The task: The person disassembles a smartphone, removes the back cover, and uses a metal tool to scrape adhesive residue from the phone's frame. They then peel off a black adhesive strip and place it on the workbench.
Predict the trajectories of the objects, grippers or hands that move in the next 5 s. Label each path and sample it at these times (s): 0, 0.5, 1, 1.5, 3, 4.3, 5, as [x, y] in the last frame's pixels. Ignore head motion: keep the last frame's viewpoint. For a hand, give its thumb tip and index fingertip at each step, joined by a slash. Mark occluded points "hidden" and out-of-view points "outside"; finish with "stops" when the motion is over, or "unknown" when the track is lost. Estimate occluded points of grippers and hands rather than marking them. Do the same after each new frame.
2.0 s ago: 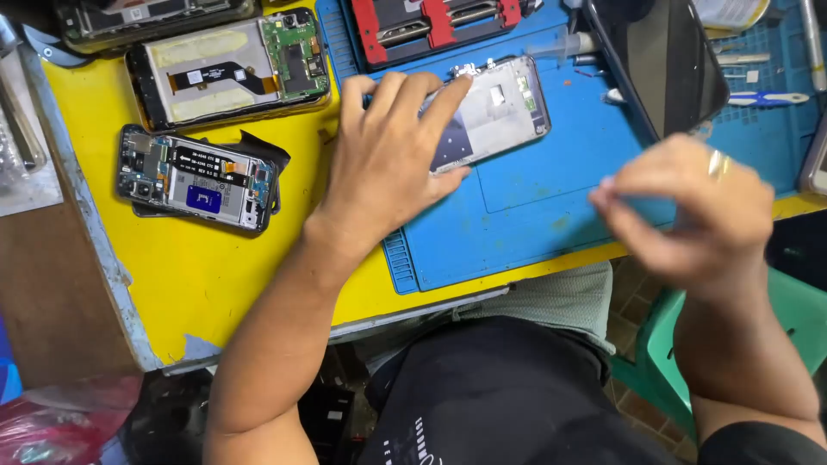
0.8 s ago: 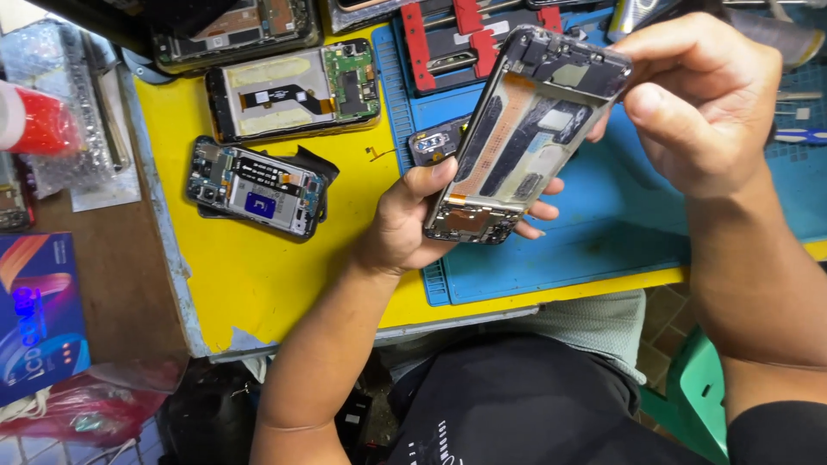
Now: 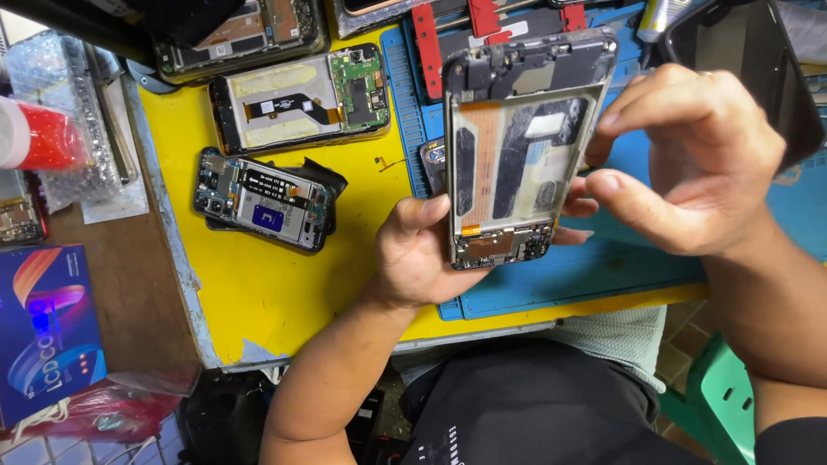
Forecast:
silver phone mid-frame: [523, 152] [542, 164] [538, 164] [535, 156] [525, 260] [491, 300] [528, 245]
phone back cover with white battery: [434, 163] [434, 163] [434, 163] [434, 163] [434, 163] [498, 140] [461, 56]
left hand: [446, 202]/[558, 160] [464, 210]/[566, 173] [463, 205]/[564, 164] [458, 196]/[559, 157] [498, 267]/[483, 201] [464, 302]/[451, 237] [506, 246]/[489, 184]
right hand: [596, 172]/[623, 121] [607, 178]/[620, 108] [604, 173]/[606, 108] [603, 163]/[611, 97] outside/[819, 16] [529, 184]/[477, 95] [481, 114]/[448, 14]

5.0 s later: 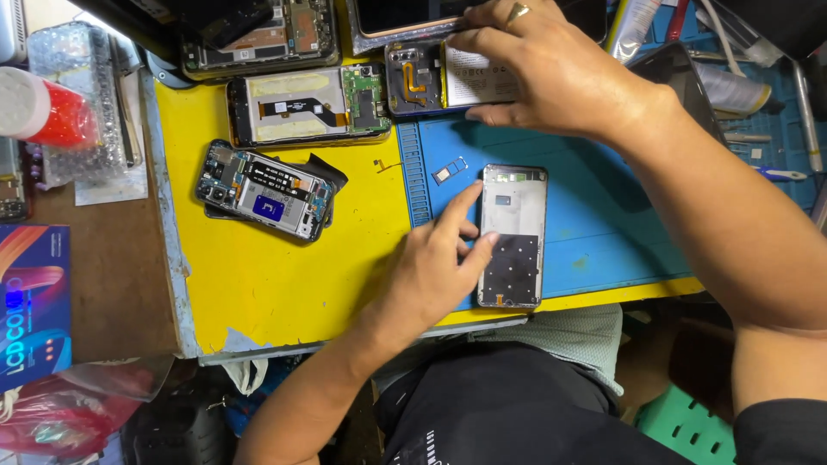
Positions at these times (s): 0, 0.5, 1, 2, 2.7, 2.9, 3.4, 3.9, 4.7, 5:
silver phone mid-frame: [512, 236] [509, 235] [497, 237] [501, 221] stops
left hand: [493, 238]/[479, 185] [455, 178]/[445, 165] [388, 129]/[387, 115] [286, 88]/[281, 87] outside outside outside outside/[168, 2] outside/[176, 0] outside/[175, 23]
right hand: [475, 125]/[454, 41] [487, 239]/[538, 145] [463, 234]/[508, 135] [515, 152]/[532, 106] [526, 142]/[531, 126] [527, 140]/[530, 127] stops

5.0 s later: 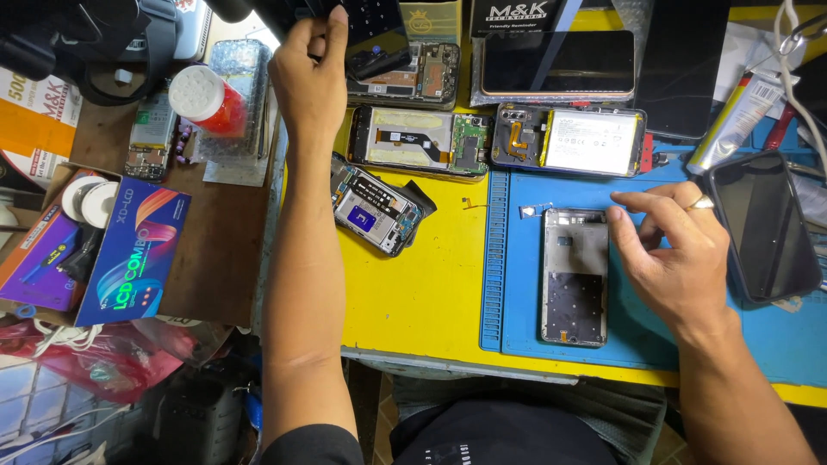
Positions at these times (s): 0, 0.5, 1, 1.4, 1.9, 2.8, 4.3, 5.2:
left hand: [340, 14]/[338, 54] outside/[334, 25] outside/[332, 25] [337, 12]/[340, 16] [344, 12]/[341, 25] [372, 45]/[350, 45] [340, 27]/[335, 31] outside
right hand: [616, 205]/[617, 199] [616, 205]/[616, 200] [619, 204]/[619, 200] [619, 204]/[619, 199] [618, 204]/[617, 200] [619, 203]/[619, 198] [673, 186]/[665, 201] [660, 191]/[652, 207]

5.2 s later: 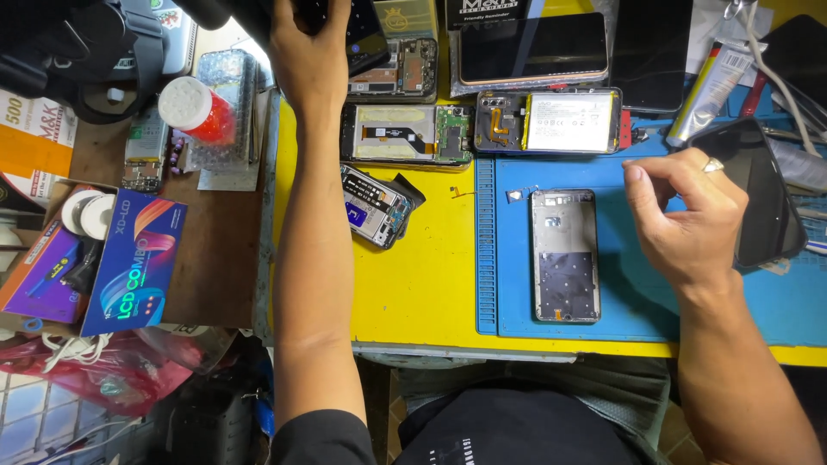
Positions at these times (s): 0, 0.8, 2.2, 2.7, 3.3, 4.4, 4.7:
left hand: outside outside/[322, 18] [350, 55]/[317, 26] [501, 180]/[502, 159] [507, 190]/[507, 185] [569, 270]/[612, 257] [582, 275]/[622, 263]
right hand: [636, 163]/[630, 179] [636, 165]/[629, 182] [637, 161]/[632, 181] [652, 154]/[645, 170] [660, 151]/[654, 168] outside outside

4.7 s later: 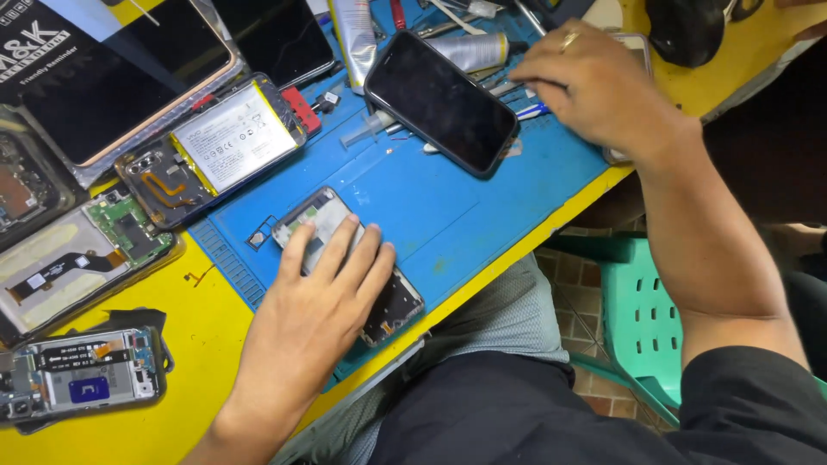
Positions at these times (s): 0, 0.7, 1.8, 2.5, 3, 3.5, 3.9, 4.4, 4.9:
silver phone mid-frame: [349, 265] [354, 281] [361, 284] [361, 284] [361, 284] [361, 284] [361, 284] [361, 284] [357, 274]
black smartphone in dark case: [442, 103] [442, 103] [442, 103] [448, 52] [451, 21] [451, 21] hidden hidden hidden
metal scraper knife: [501, 89] [501, 89] [501, 89] [501, 89] [494, 74] [505, 89] [411, 302] [360, 297] [371, 316]
left hand: [359, 284]/[386, 248] [358, 308]/[391, 260] [400, 167]/[390, 181] [451, 126]/[444, 135] [438, 132]/[432, 136] [445, 121]/[428, 132] [363, 318]/[351, 321] [348, 358]/[353, 360] [385, 358]/[348, 298]
right hand: [534, 84]/[516, 70] [556, 67]/[552, 15] [540, 40]/[547, 19] unknown

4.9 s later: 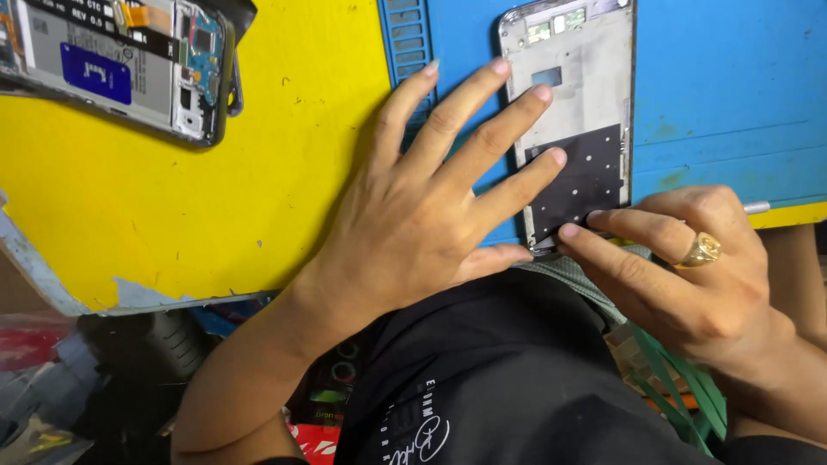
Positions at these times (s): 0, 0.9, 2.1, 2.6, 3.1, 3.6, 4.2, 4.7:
metal scraper knife: [650, 225] [669, 233] [657, 205] [660, 197] [660, 199] [673, 160] [686, 156] [693, 161]
left hand: [522, 256]/[555, 160] [538, 245]/[557, 160] [548, 237]/[556, 150] [545, 238]/[556, 150] [552, 233]/[559, 137] [549, 245]/[572, 117] [547, 245]/[573, 118] [547, 265]/[563, 136]
right hand: [581, 238]/[569, 227] [579, 236]/[568, 229] [570, 239]/[564, 217] [567, 229]/[560, 212] [566, 227]/[560, 208] [560, 200]/[559, 176] [565, 185]/[564, 168] [569, 184]/[566, 162]

